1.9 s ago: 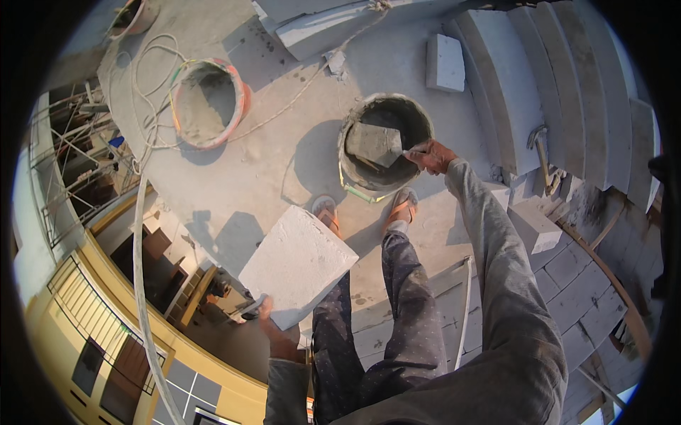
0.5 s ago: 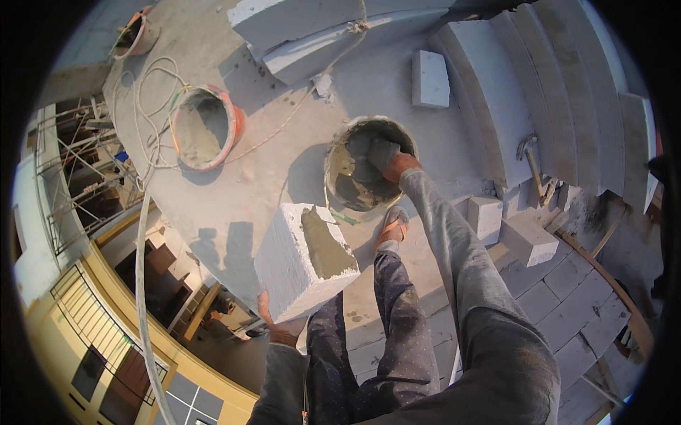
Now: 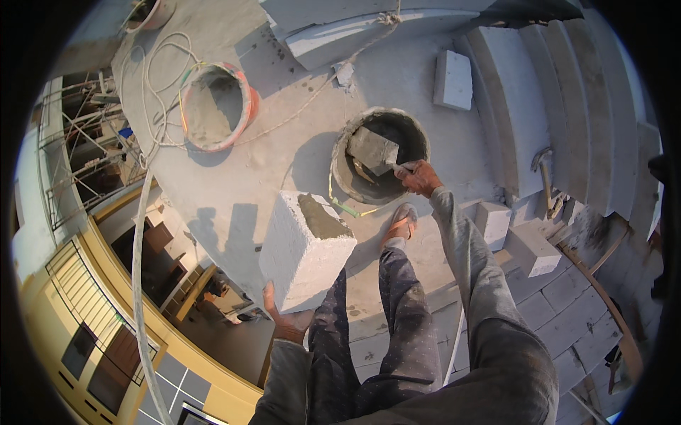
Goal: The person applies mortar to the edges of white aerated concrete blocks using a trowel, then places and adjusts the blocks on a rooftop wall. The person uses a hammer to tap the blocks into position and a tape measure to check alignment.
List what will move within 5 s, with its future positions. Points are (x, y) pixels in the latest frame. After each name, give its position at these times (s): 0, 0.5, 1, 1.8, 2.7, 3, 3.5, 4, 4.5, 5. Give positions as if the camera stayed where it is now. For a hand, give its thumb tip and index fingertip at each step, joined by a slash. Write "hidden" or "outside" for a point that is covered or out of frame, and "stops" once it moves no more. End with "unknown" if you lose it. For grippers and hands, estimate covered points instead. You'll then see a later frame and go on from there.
small white concrete block: (305, 249) (329, 203) (331, 203) (297, 247) (332, 212) (330, 219) (336, 228) (329, 246) (297, 259) (293, 260)
mortar trowel: (378, 153) (415, 183) (424, 235) (371, 154) (398, 266) (390, 205) (415, 220) (408, 161) (385, 145) (365, 151)
left hand: (266, 283)/(290, 260) (287, 239)/(321, 223) (285, 234)/(318, 222) (266, 276)/(291, 263) (289, 241)/(325, 226) (289, 247)/(325, 235) (284, 255)/(322, 245) (283, 269)/(318, 260) (260, 287)/(287, 272) (258, 290)/(285, 275)
right hand: (397, 171)/(400, 176) (440, 255)/(446, 233) (445, 285)/(450, 268) (385, 168)/(391, 167) (430, 312)/(433, 294) (455, 244)/(435, 255) (462, 252)/(454, 257) (446, 208)/(441, 224) (387, 158)/(388, 156) (377, 165)/(382, 164)

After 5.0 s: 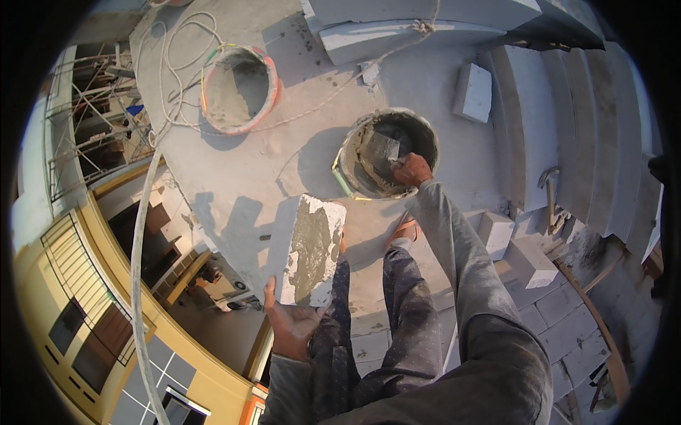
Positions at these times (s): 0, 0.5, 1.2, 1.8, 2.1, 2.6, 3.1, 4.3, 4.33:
small white concrete block: (309, 251) (328, 209) (368, 211) (354, 262) (327, 268) (308, 276) (305, 257) (331, 296) (326, 297)
mortar trowel: (383, 151) (406, 201) (412, 278) (428, 216) (423, 162) (374, 141) (388, 168) (419, 193) (413, 189)
left hand: (271, 277)/(298, 265) (294, 242)/(326, 226) (308, 253)/(353, 243) (302, 287)/(340, 272) (271, 304)/(301, 284) (261, 315)/(273, 291) (255, 296)/(279, 272) (268, 326)/(288, 290) (264, 330)/(286, 294)
right hand: (394, 165)/(398, 165) (431, 266)/(435, 247) (461, 331)/(468, 314) (483, 255)/(482, 265) (445, 186)/(449, 187) (376, 158)/(379, 156) (422, 207)/(418, 203) (433, 208)/(431, 222) (425, 203)/(424, 218)

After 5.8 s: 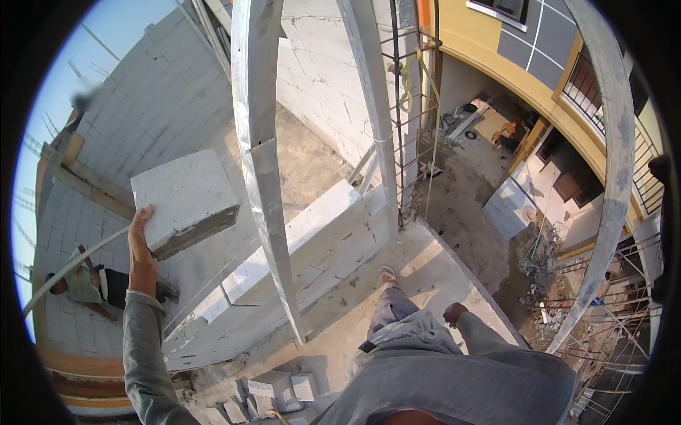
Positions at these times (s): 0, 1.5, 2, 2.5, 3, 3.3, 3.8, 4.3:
small white concrete block: (186, 202) (359, 157) (362, 158) (367, 170) (371, 176) stops
left hand: (146, 207)/(157, 204) (353, 172)/(356, 145) (362, 175)/(358, 153) (367, 184)/(365, 161) (376, 186)/(367, 163) (379, 193)/(372, 168) (368, 200)/(368, 173) (367, 204)/(371, 173)
right hand: (448, 315)/(449, 318) (412, 205)/(422, 206) (402, 166)/(411, 163) (398, 168)/(407, 169) (397, 167)/(407, 170) (396, 167)/(407, 166) (393, 195)/(403, 190) (390, 199)/(401, 185)

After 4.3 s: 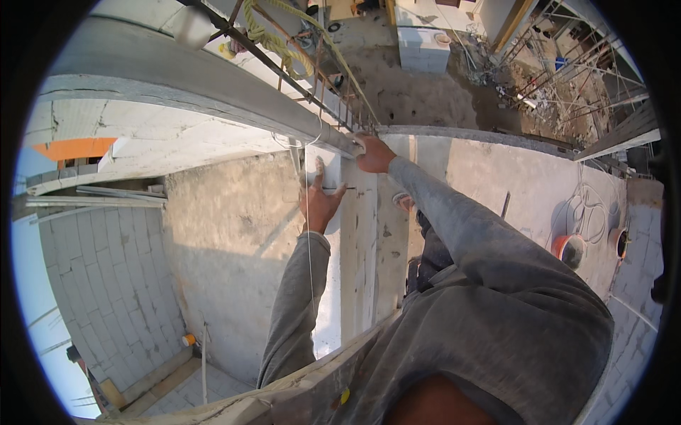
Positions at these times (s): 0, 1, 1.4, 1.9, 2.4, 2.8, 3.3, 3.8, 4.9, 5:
small white concrete block: (327, 169) (328, 170) (326, 169) (324, 170) (315, 282) (315, 282) hidden hidden hidden hidden
left hand: (345, 187)/(318, 158) (344, 189)/(318, 159) (346, 189)/(319, 160) (346, 191)/(323, 170) (256, 320)/(242, 308) (413, 385)/(418, 380) (513, 316)/(513, 311) (513, 350)/(513, 344) (500, 349)/(501, 337) (495, 351)/(495, 337)
right hand: (359, 159)/(352, 136) (337, 127)/(339, 131) (347, 131)/(345, 130) (343, 128)/(342, 126) (433, 217)/(437, 211) (439, 230)/(439, 220) (440, 262)/(434, 252) (452, 327)/(451, 321) (450, 358)/(444, 357) (451, 361)/(445, 367)

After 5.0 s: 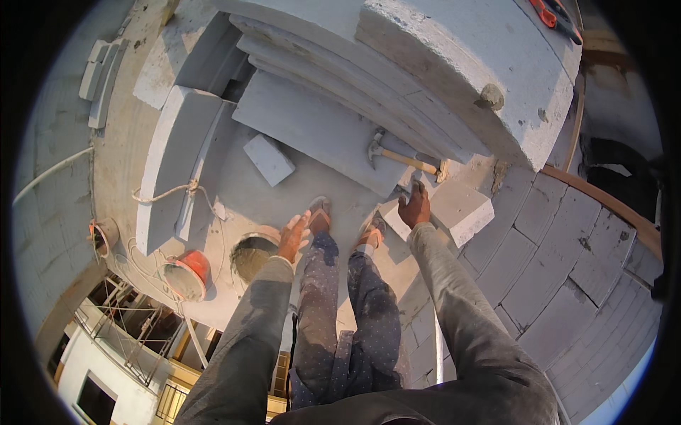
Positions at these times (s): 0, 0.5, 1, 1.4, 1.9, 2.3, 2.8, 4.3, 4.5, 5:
wooden-handled claw hammer: (402, 157) (419, 211) stops
long white concrete block: (321, 132) (326, 133) (325, 134) (326, 134) (323, 133) (317, 159) (312, 131) (523, 414) outside hidden
left hand: (306, 214)/(301, 215) (306, 134)/(306, 139) (291, 137)/(298, 139) (308, 142)/(311, 145) (253, 104)/(231, 109) (246, 133)/(229, 137) (293, 119)/(277, 101) (488, 366)/(499, 329) (556, 375)/(555, 340) (607, 396)/(613, 358)
right hand: (400, 197)/(414, 180) (413, 219)/(420, 220) (406, 176)/(394, 171) (405, 182)/(394, 184) (410, 179)/(396, 170) (414, 199)/(398, 200) (368, 189)/(386, 152) outside unknown

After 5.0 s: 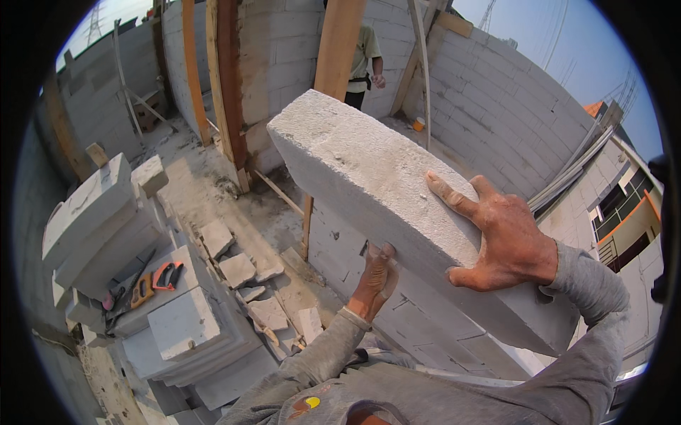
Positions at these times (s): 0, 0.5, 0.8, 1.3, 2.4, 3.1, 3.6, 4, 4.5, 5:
mortar trowel: outside outside outside outside outside outside outside outside (314, 424) (288, 359)
dark mortar bucket with green handle: outside outside outside outside outside outside outside outside outside (257, 380)
long white concrete block: (415, 218) (445, 196) (415, 215) (387, 214) (384, 212) (400, 204) stops
left hand: (390, 246)/(383, 227) (425, 202)/(420, 221) (387, 224)/(395, 243) (367, 211)/(369, 231) (365, 214)/(367, 239) (345, 303)/(347, 310) outside outside outside (260, 404)/(248, 397)
right hand: (459, 274)/(438, 184) (470, 199)/(451, 158) (444, 222)/(428, 184) (407, 221)/(396, 184) (402, 222)/(392, 187) (408, 194)/(407, 170) (314, 346)/(308, 342) (320, 360)/(317, 355) outside/(283, 417) (282, 373)/(287, 366)

